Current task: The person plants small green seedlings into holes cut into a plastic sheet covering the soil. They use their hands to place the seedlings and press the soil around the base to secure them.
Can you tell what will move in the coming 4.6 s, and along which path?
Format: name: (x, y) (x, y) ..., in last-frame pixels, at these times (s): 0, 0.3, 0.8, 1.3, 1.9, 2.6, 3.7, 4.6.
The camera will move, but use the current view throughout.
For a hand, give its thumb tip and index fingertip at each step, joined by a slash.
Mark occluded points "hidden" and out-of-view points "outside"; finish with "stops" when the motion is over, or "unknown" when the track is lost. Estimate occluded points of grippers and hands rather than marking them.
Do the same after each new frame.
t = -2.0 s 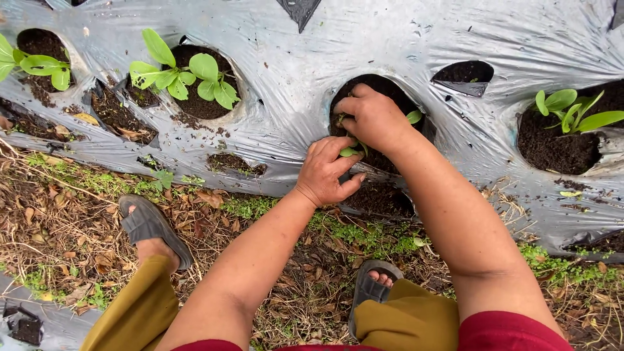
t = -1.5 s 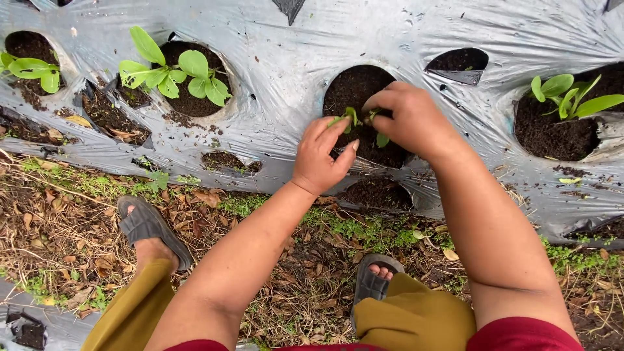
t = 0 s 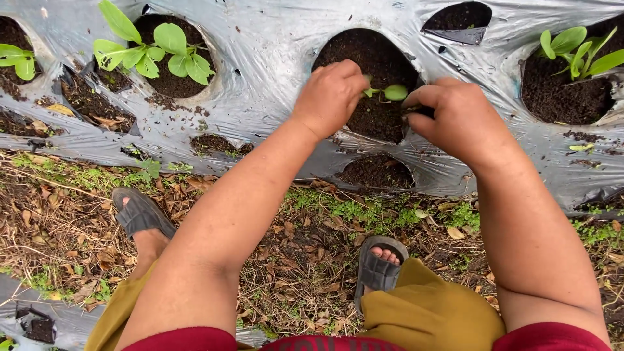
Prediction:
small green seedling: (378, 93) (377, 92) (381, 90) (376, 88) (392, 85) (381, 78) (331, 99) (323, 55)
left hand: (356, 89)/(363, 90) (354, 83)/(359, 76) (363, 90)/(375, 88) (322, 96)/(345, 91) (382, 82)/(385, 83) (361, 76)/(371, 73) (324, 125)/(324, 116) (317, 53)/(316, 45)
right hand: (412, 119)/(405, 104) (376, 131)/(374, 119) (378, 138)/(375, 124) (357, 128)/(353, 106) (412, 117)/(406, 100) (369, 134)/(372, 125) (367, 103)/(360, 87) (346, 100)/(351, 85)

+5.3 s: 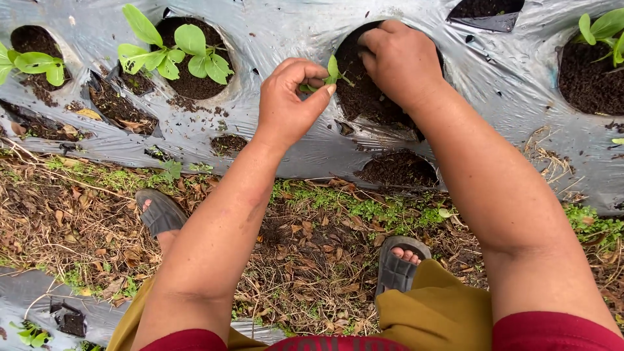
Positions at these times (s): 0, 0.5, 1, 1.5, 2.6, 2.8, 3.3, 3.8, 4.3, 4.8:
small green seedling: (333, 75) (337, 72) (367, 51) (375, 44) (405, 63) (398, 66) (410, 75) (394, 85) (393, 86) (406, 77)
left hand: (329, 88)/(326, 77) (332, 81)/(332, 68) (370, 46)/(375, 30) (374, 44)/(380, 33) (388, 60)/(402, 60) (383, 59)/(395, 60) (377, 100)/(411, 85) (382, 116)/(393, 103) (375, 117)/(387, 108) (380, 100)/(396, 76)
right hand: (363, 53)/(362, 40) (371, 66)/(380, 57) (378, 104)/(377, 85) (404, 71)/(392, 58) (389, 108)/(383, 94) (383, 126)/(378, 113) (424, 100)/(428, 84) (419, 78)/(410, 55) (413, 79)/(417, 63) (387, 118)/(395, 108)

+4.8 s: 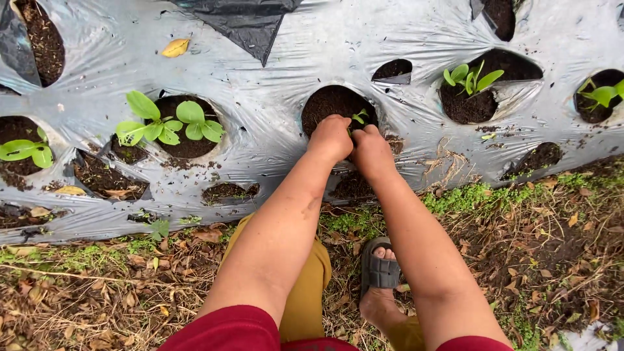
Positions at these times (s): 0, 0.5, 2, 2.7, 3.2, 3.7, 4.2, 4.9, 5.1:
small green seedling: (357, 119) (335, 120) (313, 133) (356, 116) (347, 115) (340, 116) (333, 120) (327, 126) (328, 129)
left hand: (344, 137)/(349, 119) (344, 144)/(348, 128) (323, 143)/(325, 116) (349, 142)/(354, 120) (337, 134)/(343, 113) (344, 134)/(347, 111) (338, 136)/(343, 113) (333, 137)/(339, 116) (333, 139)/(338, 116)
right hand: (350, 148)/(352, 141) (357, 144)/(358, 135) (359, 124)/(355, 112) (364, 141)/(362, 130) (373, 144)/(372, 135) (367, 122)/(363, 108) (347, 153)/(347, 137) (358, 139)/(360, 129) (356, 155)/(357, 145)

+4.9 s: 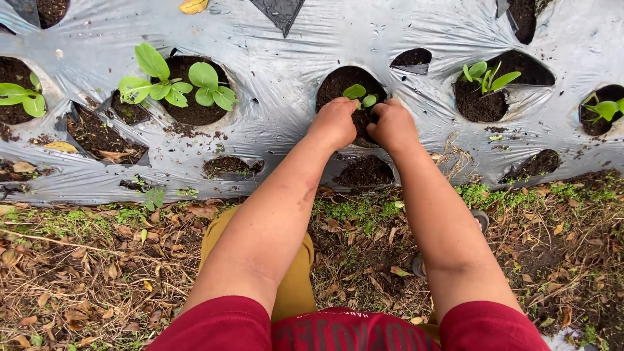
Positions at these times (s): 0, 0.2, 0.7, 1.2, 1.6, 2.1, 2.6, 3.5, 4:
left hand: (349, 121)/(357, 100) (348, 122)/(355, 100) (347, 123)/(362, 102) (325, 101)/(340, 75) (316, 97)/(333, 73) (313, 95)/(331, 74) (312, 98)/(329, 73) (320, 102)/(338, 77) (321, 104)/(339, 77)
right hand: (370, 127)/(373, 117) (367, 142)/(369, 133) (374, 131)/(374, 116) (350, 126)/(348, 112) (334, 124)/(333, 110) (343, 122)/(343, 112) (337, 115)/(338, 98) (349, 111)/(350, 107) (347, 122)/(346, 116)

